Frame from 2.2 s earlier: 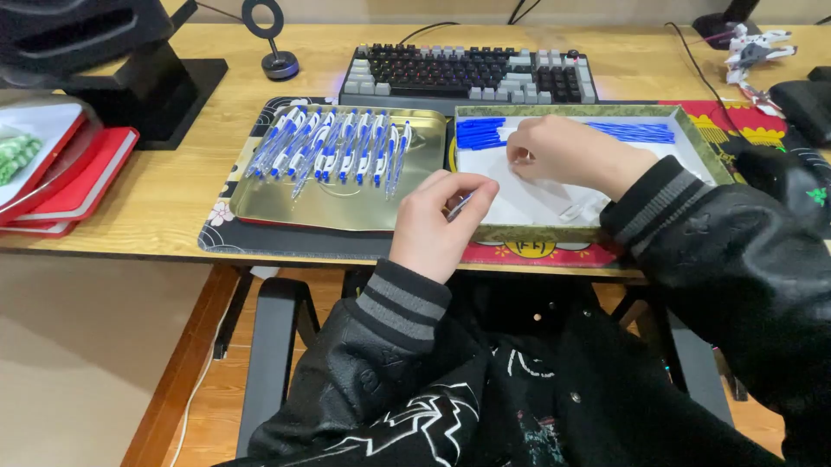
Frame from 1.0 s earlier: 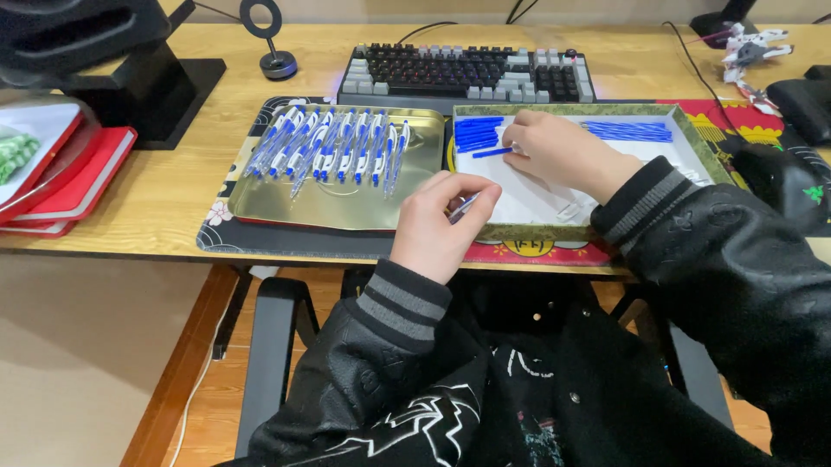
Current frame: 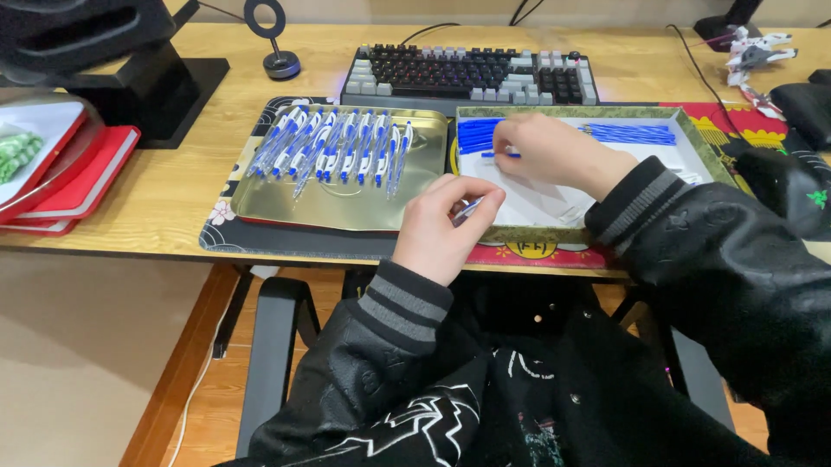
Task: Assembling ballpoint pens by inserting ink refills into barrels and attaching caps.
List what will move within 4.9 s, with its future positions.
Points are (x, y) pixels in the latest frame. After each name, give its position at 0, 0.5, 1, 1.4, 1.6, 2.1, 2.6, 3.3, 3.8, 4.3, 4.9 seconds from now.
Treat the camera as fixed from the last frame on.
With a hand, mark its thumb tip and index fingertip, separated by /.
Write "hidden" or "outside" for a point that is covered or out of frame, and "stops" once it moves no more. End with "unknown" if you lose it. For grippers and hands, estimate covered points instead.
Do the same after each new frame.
clear pen barrel with white clip: (467, 209) (471, 213) (520, 233) (518, 227) (519, 226) (534, 220) (532, 217) (541, 221) (501, 195) (454, 153) (421, 170)
blue pen plunger cap: (501, 154) (561, 166) (581, 208) (560, 210) (551, 213) (566, 201) (575, 204) (587, 208) (546, 171) (469, 117) (422, 168)
left hand: (497, 196)/(501, 191) (503, 197)/(516, 188) (550, 226)/(557, 222) (545, 225)/(552, 222) (545, 224)/(552, 221) (543, 230)/(547, 213) (535, 222)/(541, 207) (529, 221)/(542, 209) (494, 198)/(504, 181) (450, 164)/(458, 155) (429, 173)/(430, 159)
right hand: (496, 160)/(500, 151) (545, 163)/(530, 182) (571, 219)/(575, 180) (569, 208)/(571, 204) (558, 218)/(561, 221) (574, 206)/(567, 203) (576, 197)/(548, 204) (615, 170)/(541, 206) (604, 172)/(548, 172) (602, 168)/(553, 182) (607, 168)/(560, 190)

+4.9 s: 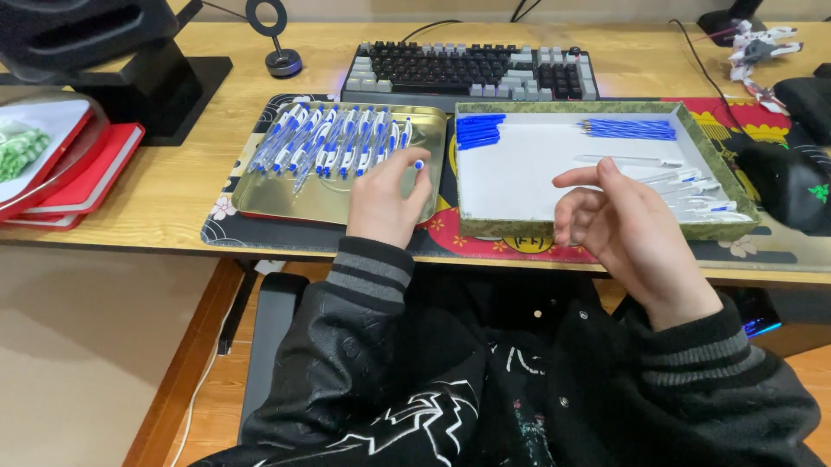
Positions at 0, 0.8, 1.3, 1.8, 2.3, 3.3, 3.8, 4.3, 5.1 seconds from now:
clear pen barrel with white clip: (417, 166) (423, 146) (411, 140) (412, 139) (413, 139) (403, 148) stops
blue pen plunger cap: (419, 165) hidden hidden hidden hidden (403, 179) stops
clear pen barrel with white clip: hidden hidden hidden hidden hidden (517, 152) (469, 144) (478, 149) (483, 160)
left hand: (426, 169)/(427, 156) (434, 194)/(428, 190) (427, 182)/(413, 181) (432, 184)/(425, 152) (431, 180)/(416, 160) (485, 186)/(497, 159) (458, 171)/(460, 142) (465, 173)/(470, 149) (470, 176)/(480, 154)
right hand: (600, 163)/(554, 186) (670, 137)/(646, 162) (627, 171)/(624, 162) (612, 181)/(603, 168) (609, 194)/(601, 189) (560, 148)/(550, 138) (503, 220)/(495, 214) (514, 223)/(514, 217) (498, 223)/(492, 221)

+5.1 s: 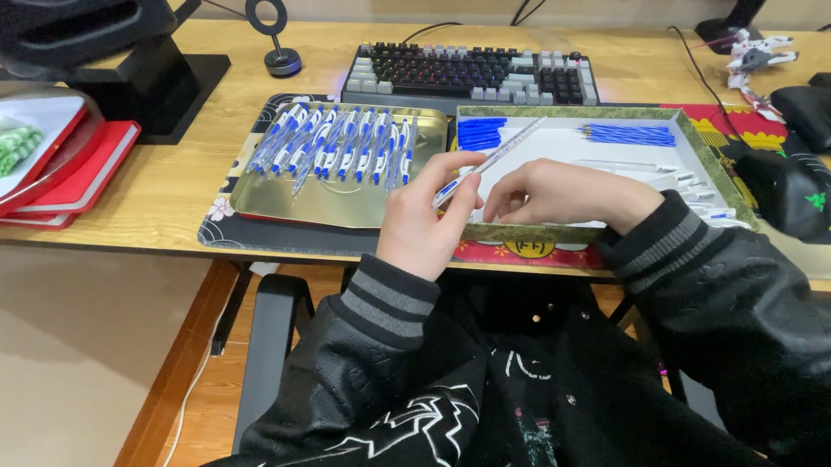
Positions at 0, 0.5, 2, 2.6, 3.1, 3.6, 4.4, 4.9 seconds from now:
clear pen barrel with white clip: (487, 162) (470, 158) (468, 187) (461, 192) (465, 195) (464, 195) (441, 186) (463, 202)
thin blue ink refill: hidden hidden hidden hidden hidden hidden (601, 146) (547, 190)
left hand: (474, 178)/(484, 157) (472, 170)/(467, 153) (493, 181)/(495, 167) (488, 181)/(493, 178) (489, 185)/(493, 180) (490, 184)/(496, 183) (463, 170)/(482, 161) (498, 194)/(499, 198)
right hand: (500, 226)/(493, 224) (494, 215)/(489, 216) (516, 165)/(503, 160) (534, 136)/(523, 129) (599, 147)/(614, 169) (604, 145)/(616, 151) (579, 133)/(580, 132) (541, 193)/(532, 199)

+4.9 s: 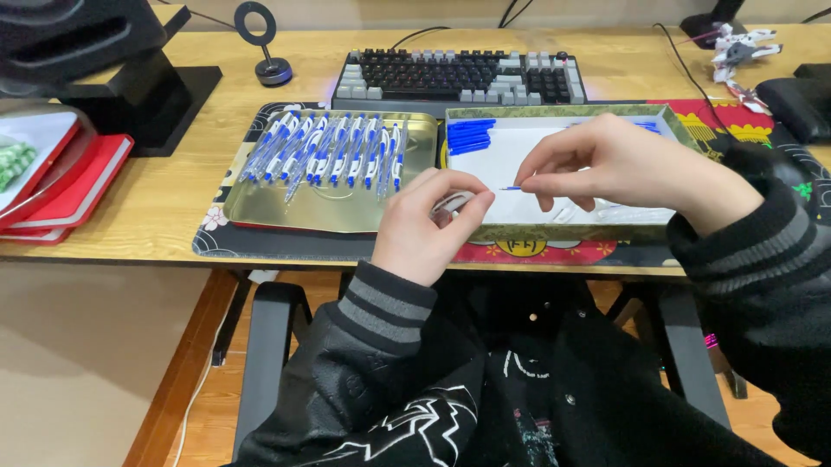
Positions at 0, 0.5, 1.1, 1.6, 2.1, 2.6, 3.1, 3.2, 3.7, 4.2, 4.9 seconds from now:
clear pen barrel with white clip: (452, 204) (449, 202) (458, 199) (453, 195) (455, 198) (455, 200) (452, 200) (451, 200) (502, 232) (505, 237) (507, 238)
thin blue ink refill: (535, 189) (544, 165) (528, 157) hidden hidden hidden hidden hidden hidden hidden hidden
blue pen plunger cap: hidden hidden hidden hidden (478, 155) (478, 162) (496, 132) (524, 137) (582, 209) (570, 205) (563, 212)
left hand: (486, 195)/(487, 198) (477, 192)/(477, 198) (484, 193)/(486, 187) (475, 194)/(481, 186) (486, 196)/(483, 186) (480, 193)/(479, 179) (479, 189)/(485, 174) (479, 187)/(487, 174) (535, 222)/(547, 220) (538, 228)/(545, 223) (541, 231)/(548, 228)
right hand: (529, 192)/(521, 199) (559, 162)/(553, 168) (542, 140)/(527, 150) (483, 184)/(476, 174) (478, 167)/(472, 155) (481, 161)/(481, 161) (500, 142)/(483, 122) (516, 138)/(496, 123) (561, 218)/(557, 217) (563, 206)/(542, 215) (572, 205)/(575, 203)

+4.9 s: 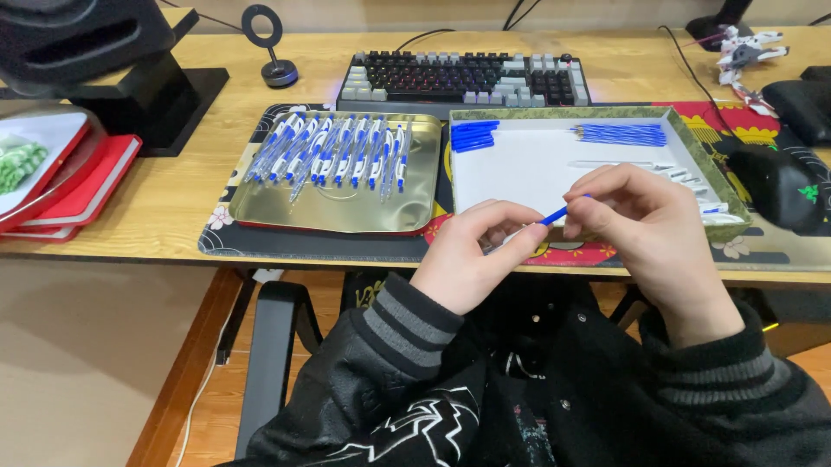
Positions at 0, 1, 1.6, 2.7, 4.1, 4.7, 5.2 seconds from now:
clear pen barrel with white clip: (506, 239) (498, 232) (499, 230) (519, 235) (528, 236) (441, 125) (435, 147)
blue pen plunger cap: (562, 213) (535, 219) (537, 218) hidden (585, 219) (457, 96) hidden
left hand: (541, 232)/(548, 229) (528, 225)/(536, 224) (532, 227)/(540, 224) (529, 234)/(543, 219) (534, 237)/(544, 229) (435, 136)/(436, 106) (452, 165)/(445, 159)
right hand: (571, 206)/(575, 204) (545, 228)/(520, 209) (547, 224)/(531, 224) (574, 221)/(545, 228) (588, 196)/(551, 227) (616, 167)/(553, 169) (597, 181)/(565, 193)

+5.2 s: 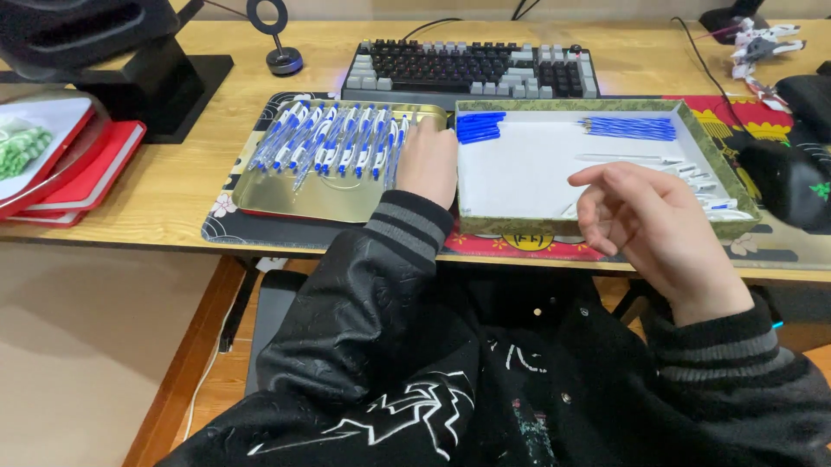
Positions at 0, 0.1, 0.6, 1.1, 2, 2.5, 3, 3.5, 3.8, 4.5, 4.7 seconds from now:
clear pen barrel with white clip: (441, 136) (442, 135) (419, 127) stops
clear pen barrel with white clip: hidden hidden hidden hidden hidden hidden (680, 172) (583, 82) (528, 113) (409, 187) (413, 189)
left hand: (458, 156)/(451, 150) (457, 158)/(451, 148) (433, 156)/(431, 148) (432, 161)/(431, 159) (428, 166)/(425, 151) (433, 169)/(423, 135) (427, 161)/(419, 141) (509, 145)/(504, 111) (468, 143)/(480, 147) (413, 134)/(421, 136) (420, 137)/(430, 137)
right hand: (605, 173)/(572, 185) (611, 167)/(578, 182) (623, 165)/(590, 178) (599, 166)/(591, 171) (602, 204)/(597, 180) (615, 182)/(618, 173) (640, 151)/(650, 150) (673, 42)/(648, 61) (614, 66)/(589, 90) (485, 207)/(485, 197) (479, 216)/(479, 207)

